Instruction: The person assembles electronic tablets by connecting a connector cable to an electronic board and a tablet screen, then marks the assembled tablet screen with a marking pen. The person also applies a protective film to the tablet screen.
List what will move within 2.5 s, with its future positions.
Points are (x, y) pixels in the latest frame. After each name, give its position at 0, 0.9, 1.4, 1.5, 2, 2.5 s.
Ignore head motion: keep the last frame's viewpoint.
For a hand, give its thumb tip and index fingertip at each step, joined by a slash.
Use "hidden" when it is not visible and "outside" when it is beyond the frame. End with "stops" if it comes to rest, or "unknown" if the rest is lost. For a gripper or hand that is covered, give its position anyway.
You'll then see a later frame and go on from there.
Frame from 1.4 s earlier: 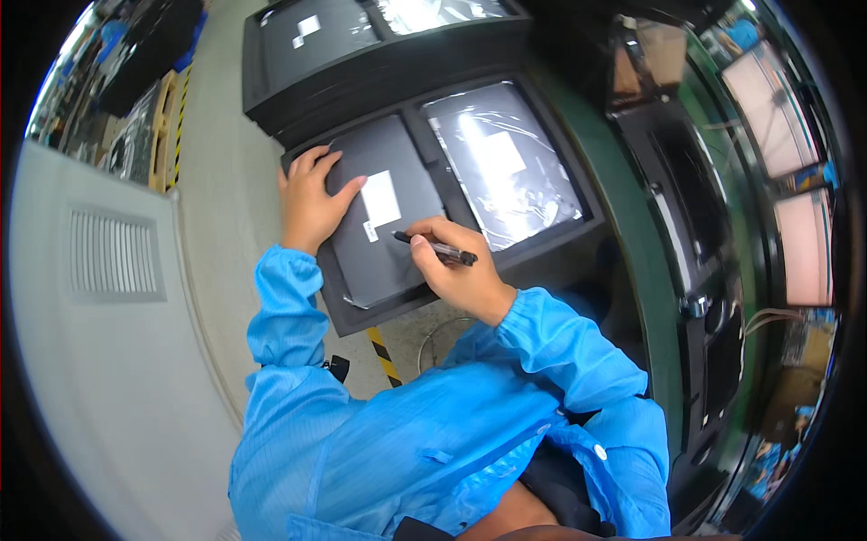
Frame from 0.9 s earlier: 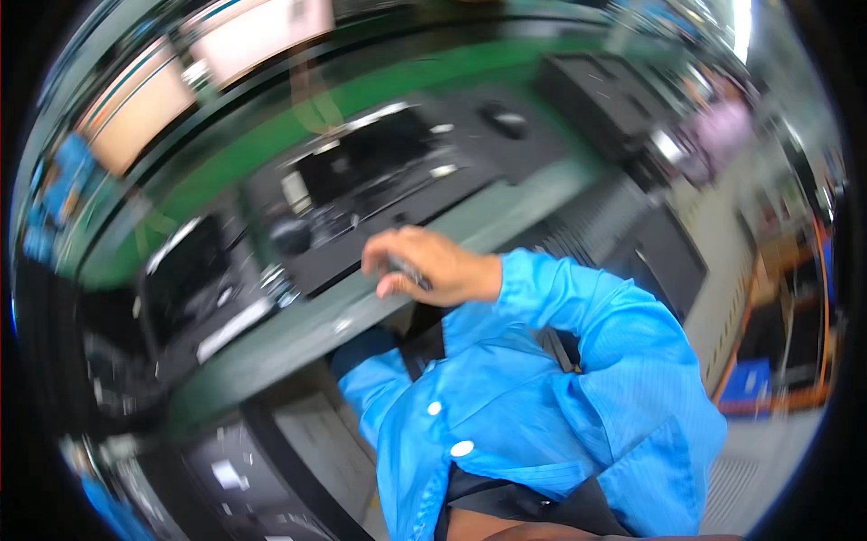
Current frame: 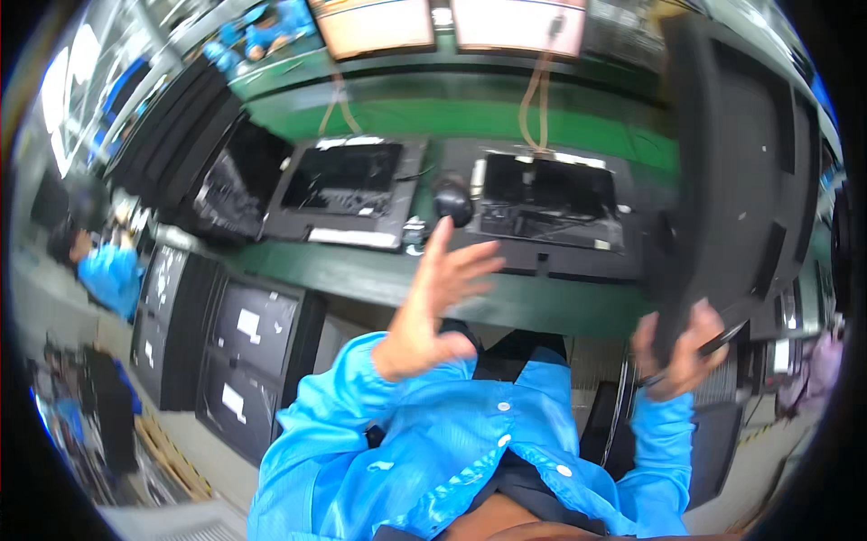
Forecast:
black marking pen: (710, 348) (293, 326) (332, 345) (391, 328) (452, 273) (476, 279)
empty black foam tray: (732, 183) (210, 364) (212, 342) stops
left hand: (462, 365)/(441, 217) (250, 462)/(236, 446) (210, 442)/(191, 436) (209, 418)/(192, 403) (361, 232)/(348, 188) (368, 232)/(354, 184)
right hand: (660, 319)/(689, 309) (305, 345)/(284, 345) (336, 349)/(324, 332) (392, 337)/(390, 328) (453, 268)/(450, 250) (404, 186)/(409, 177)

